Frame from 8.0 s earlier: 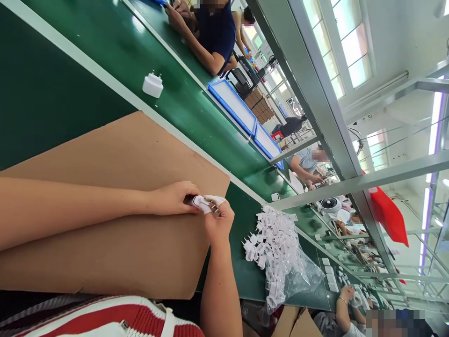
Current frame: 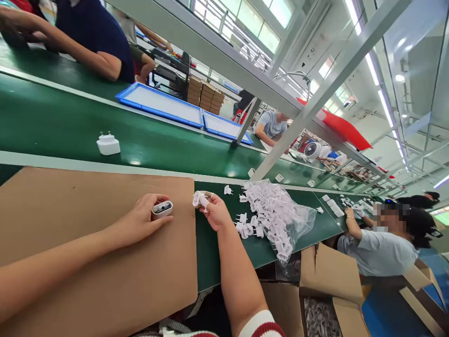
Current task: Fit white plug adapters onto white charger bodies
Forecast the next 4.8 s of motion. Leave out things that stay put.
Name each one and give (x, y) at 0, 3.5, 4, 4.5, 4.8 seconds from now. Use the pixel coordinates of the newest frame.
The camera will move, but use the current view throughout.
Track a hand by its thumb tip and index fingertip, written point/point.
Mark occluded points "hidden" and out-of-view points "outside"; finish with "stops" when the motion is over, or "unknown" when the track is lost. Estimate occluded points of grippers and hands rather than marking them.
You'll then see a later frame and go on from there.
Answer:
white charger body: (162, 209) outside stops
white charger body: hidden (183, 166) (183, 166) (175, 159) (172, 163)
white two-pin plug adapter: (200, 198) outside stops
white two-pin plug adapter: (228, 190) (228, 190) (230, 191) (213, 193) (200, 196)
right hand: (196, 199)/(200, 193) (203, 199)/(206, 190) (222, 196)/(223, 188) (214, 186)/(215, 184) (199, 191)/(196, 191)

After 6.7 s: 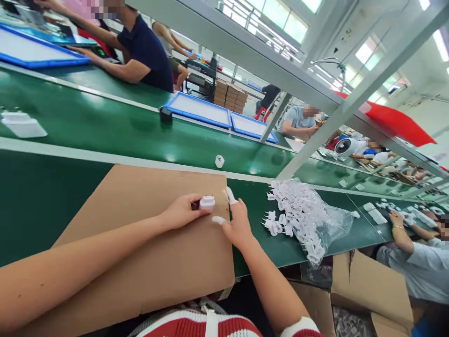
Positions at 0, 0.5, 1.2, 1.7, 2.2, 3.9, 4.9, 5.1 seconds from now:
white charger body: (207, 205) (186, 150) (54, 120) stops
white charger body: (220, 161) (220, 161) (211, 171) (209, 209) (189, 208) (208, 171) (181, 150) (181, 150)
white charger body: (324, 180) (324, 180) (324, 180) (324, 180) (324, 180) (324, 180) (234, 162) (229, 191)
white two-pin plug adapter: (208, 199) (186, 145) (46, 109) stops
white two-pin plug adapter: hidden (254, 209) (241, 189) (230, 203) (204, 206) (209, 167) (181, 144) (181, 144)
left hand: (210, 206)/(208, 203) (199, 146)/(187, 147) (209, 177)/(210, 174) (217, 216)/(215, 210) (215, 214)/(211, 215) (213, 174)/(209, 173) (232, 167)/(230, 163) (220, 195)/(220, 186)
right hand: (223, 215)/(222, 197) (258, 216)/(255, 209) (238, 192)/(239, 185) (226, 201)/(227, 194) (220, 208)/(213, 204) (239, 197)/(236, 191) (239, 188)/(240, 188) (237, 187)/(237, 186)

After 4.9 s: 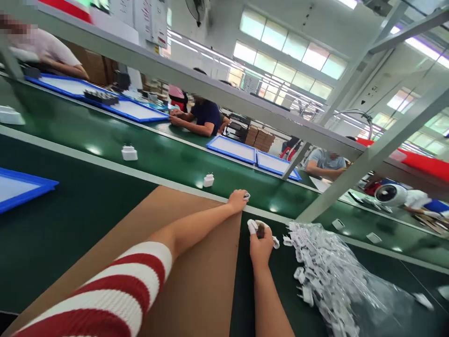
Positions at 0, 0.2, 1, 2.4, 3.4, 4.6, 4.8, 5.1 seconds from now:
white charger body: (246, 197) (233, 224) (201, 233) (240, 208) hidden hidden hidden hidden
white two-pin plug adapter: (253, 227) (255, 223) (203, 232) (234, 202) hidden hidden hidden hidden
clear plastic bag of white plugs: (344, 279) (344, 279) (344, 279) (344, 279) (344, 279) (337, 260) (336, 258) (341, 260)
left hand: (250, 200)/(248, 196) (233, 228)/(235, 218) (225, 244)/(220, 243) (230, 207)/(224, 210) unknown
right hand: (252, 223)/(254, 224) (250, 222)/(251, 221) (232, 244)/(223, 238) (226, 232)/(236, 218) (309, 266)/(322, 264) unknown

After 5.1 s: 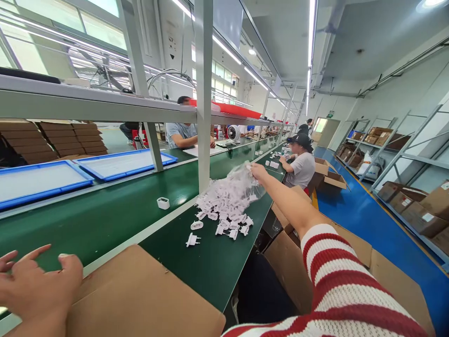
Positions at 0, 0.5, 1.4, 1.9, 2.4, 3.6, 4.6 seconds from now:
white charger body: (163, 203) (163, 203) (163, 203) (99, 231) (111, 267) (104, 330) (23, 274)
white two-pin plug adapter: (192, 240) (192, 240) (154, 264) (154, 252) (153, 253) (138, 293) (18, 268)
white two-pin plug adapter: (197, 225) (197, 225) (197, 225) (197, 225) (197, 225) (197, 225) (180, 223)
right hand: (245, 161)/(248, 162) (245, 184)/(250, 179) (147, 268)/(144, 253) (148, 255)/(150, 246) (148, 258)/(146, 250) (147, 290)/(137, 295) (181, 240)/(173, 237)

